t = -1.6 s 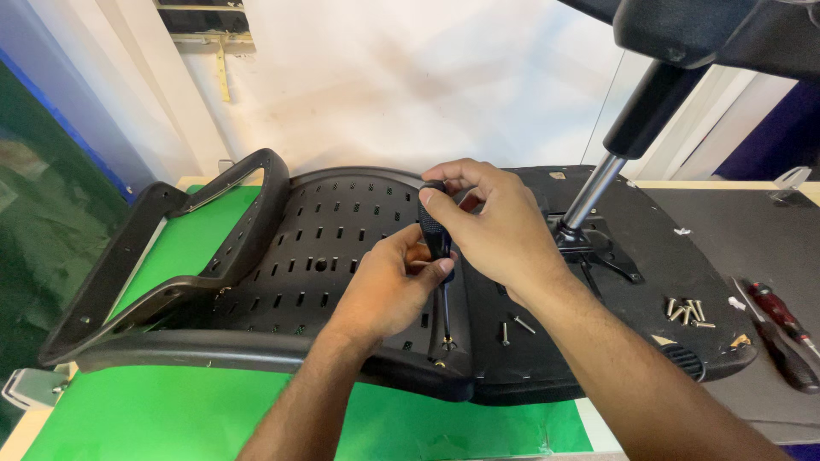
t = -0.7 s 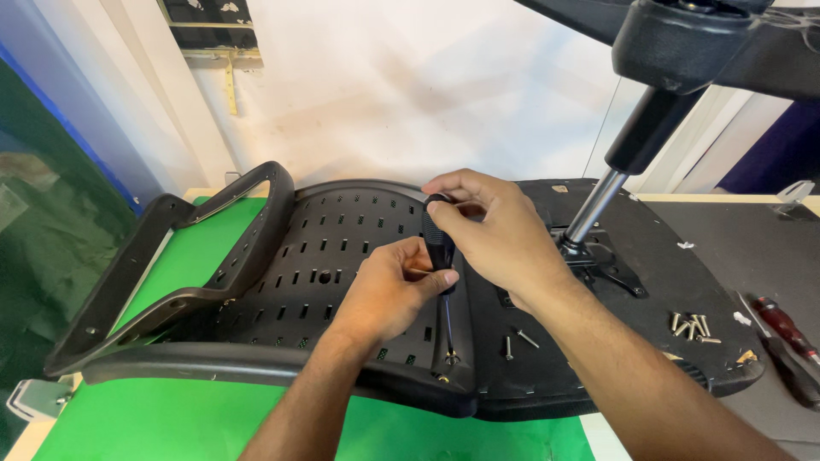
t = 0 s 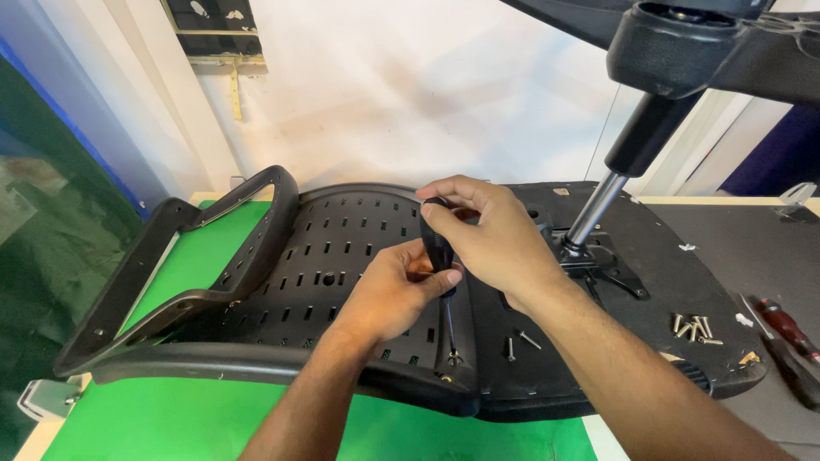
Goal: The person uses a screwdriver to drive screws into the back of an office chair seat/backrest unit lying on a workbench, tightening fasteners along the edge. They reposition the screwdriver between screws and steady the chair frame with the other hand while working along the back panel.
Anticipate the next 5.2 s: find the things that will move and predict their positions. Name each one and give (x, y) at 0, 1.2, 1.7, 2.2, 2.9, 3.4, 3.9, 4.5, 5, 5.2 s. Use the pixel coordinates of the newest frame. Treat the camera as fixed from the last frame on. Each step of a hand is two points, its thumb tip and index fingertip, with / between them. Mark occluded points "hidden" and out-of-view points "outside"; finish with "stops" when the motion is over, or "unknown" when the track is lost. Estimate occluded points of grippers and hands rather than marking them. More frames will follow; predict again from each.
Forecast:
left hand: (457, 278)/(455, 274) (456, 276)/(453, 266) (456, 279)/(434, 276) (462, 278)/(424, 286) (461, 272)/(430, 279) (454, 272)/(437, 271) (451, 275)/(435, 281) (450, 271)/(440, 273) (453, 272)/(449, 269) (454, 276)/(436, 280)

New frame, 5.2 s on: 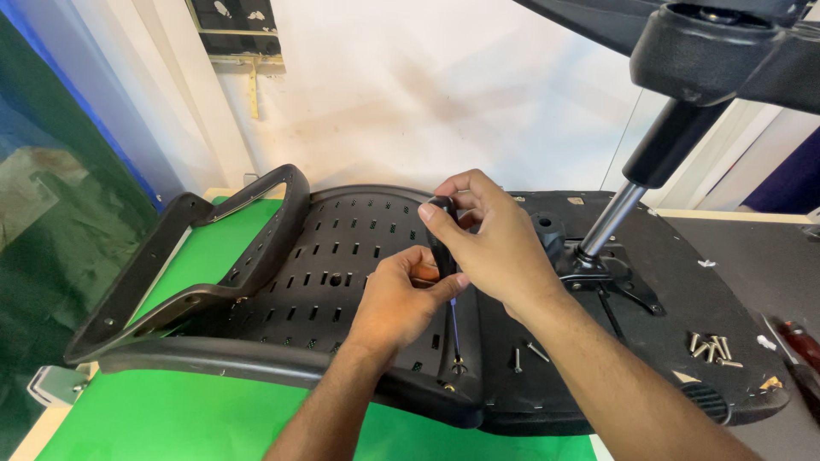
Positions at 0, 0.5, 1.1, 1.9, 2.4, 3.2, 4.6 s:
left hand: (462, 283)/(444, 287) (462, 281)/(428, 295) (460, 279)/(453, 281) (465, 285)/(434, 294) (458, 283)/(441, 289) (462, 286)/(436, 290) (467, 284)/(450, 288)
right hand: (425, 211)/(435, 204) (438, 204)/(437, 187) (434, 208)/(432, 200) (429, 208)/(445, 202) (429, 210)/(434, 201) (421, 212)/(446, 201) (441, 213)/(451, 196)

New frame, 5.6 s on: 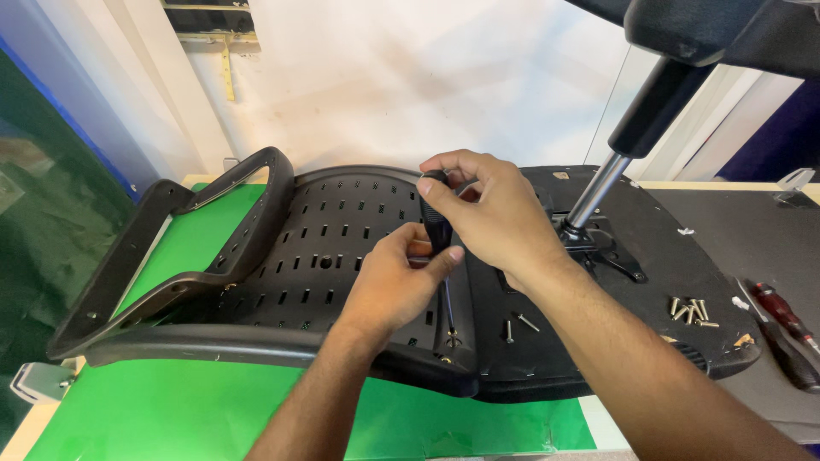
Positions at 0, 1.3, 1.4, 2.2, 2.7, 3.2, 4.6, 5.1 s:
left hand: (462, 251)/(443, 250) (459, 250)/(446, 258) (460, 252)/(444, 258) (463, 255)/(442, 261) (463, 253)/(464, 250) (468, 254)/(444, 265) (479, 260)/(431, 271) (469, 252)/(455, 257)
right hand: (424, 192)/(428, 181) (425, 180)/(431, 176) (429, 180)/(428, 176) (432, 184)/(436, 171) (432, 186)/(429, 166) (423, 186)/(428, 179) (450, 176)/(431, 178) (434, 182)/(423, 176)

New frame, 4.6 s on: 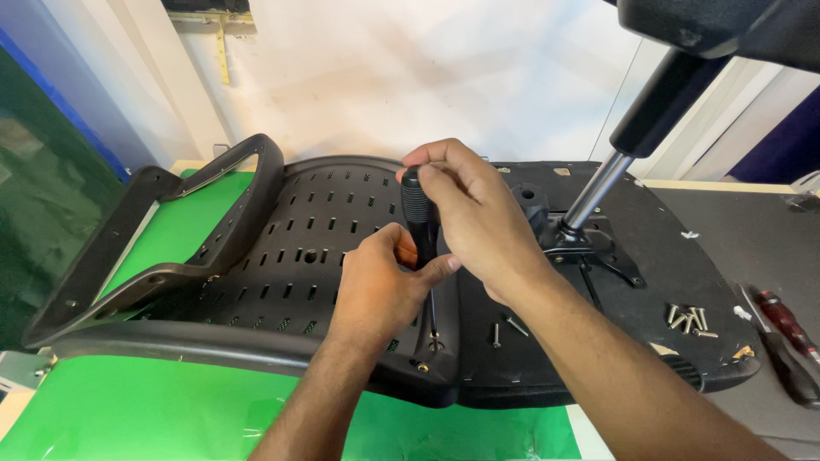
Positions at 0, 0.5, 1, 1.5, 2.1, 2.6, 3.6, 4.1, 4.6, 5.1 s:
left hand: (459, 263)/(407, 273) (447, 254)/(434, 258) (452, 255)/(422, 264) (448, 256)/(418, 264) (450, 260)/(424, 266) (440, 263)/(421, 271) (437, 263)/(427, 253) (448, 265)/(415, 261) (447, 264)/(411, 264) (438, 258)/(414, 270)
right hand: (428, 173)/(409, 174) (409, 179)/(399, 172) (405, 182)/(406, 172) (403, 174)/(406, 171) (420, 171)/(420, 165) (429, 174)/(423, 159) (398, 177)/(393, 165) (386, 183)/(399, 169) (399, 172)/(401, 165) (420, 174)/(416, 156)

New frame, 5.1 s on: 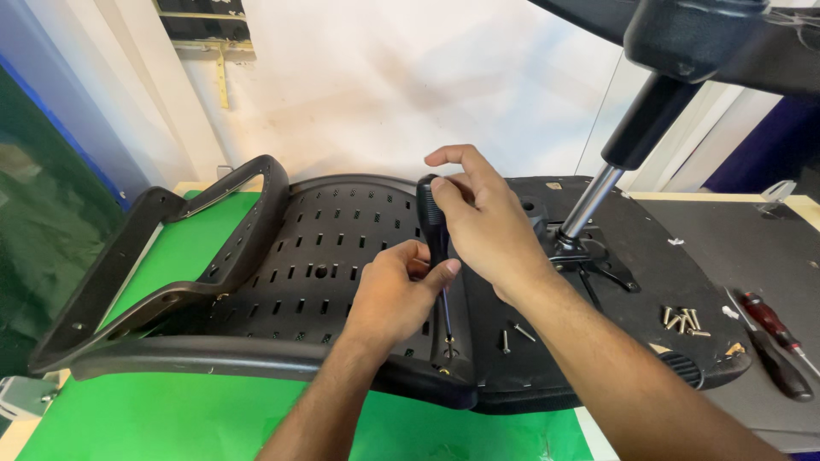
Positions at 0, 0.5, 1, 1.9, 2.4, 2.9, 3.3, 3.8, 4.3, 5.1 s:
left hand: (456, 266)/(432, 278) (450, 268)/(434, 280) (454, 264)/(438, 270) (448, 263)/(431, 273) (450, 268)/(444, 265) (452, 262)/(447, 260) (454, 265)/(426, 274) (446, 266)/(430, 279) (449, 265)/(447, 271) (453, 264)/(430, 270)
right hand: (438, 188)/(432, 172) (419, 189)/(411, 174) (416, 189)/(415, 181) (428, 187)/(416, 180) (419, 190)/(416, 172) (416, 198)/(410, 185) (404, 200)/(407, 177) (411, 192)/(407, 173) (413, 188)/(407, 177) (405, 191)/(417, 171)

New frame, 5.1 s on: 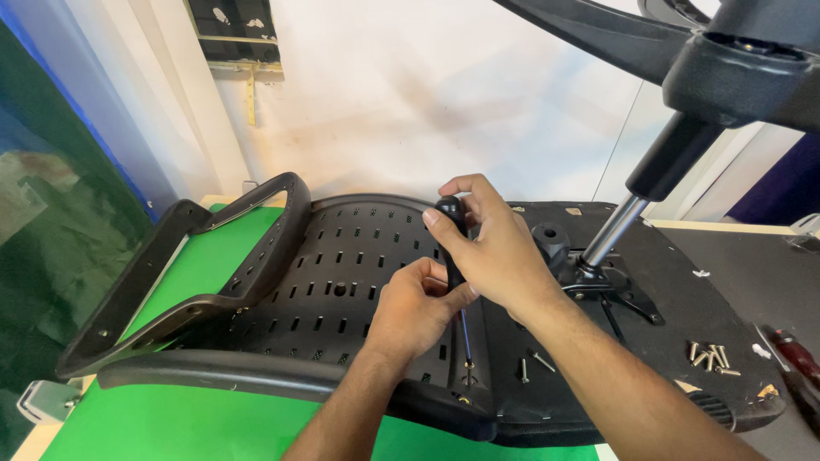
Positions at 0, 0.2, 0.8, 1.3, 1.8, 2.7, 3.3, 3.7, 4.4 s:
left hand: (474, 291)/(450, 295) (475, 287)/(462, 286) (472, 285)/(465, 281) (477, 288)/(450, 293) (476, 293)/(456, 292) (477, 293)/(458, 293) stops
right hand: (430, 218)/(442, 198) (440, 215)/(445, 204) (442, 214)/(437, 190) (435, 221)/(440, 205) (453, 208)/(447, 199) (428, 221)/(423, 205) (426, 220)/(427, 203) (440, 213)/(431, 198) (444, 219)/(443, 201)

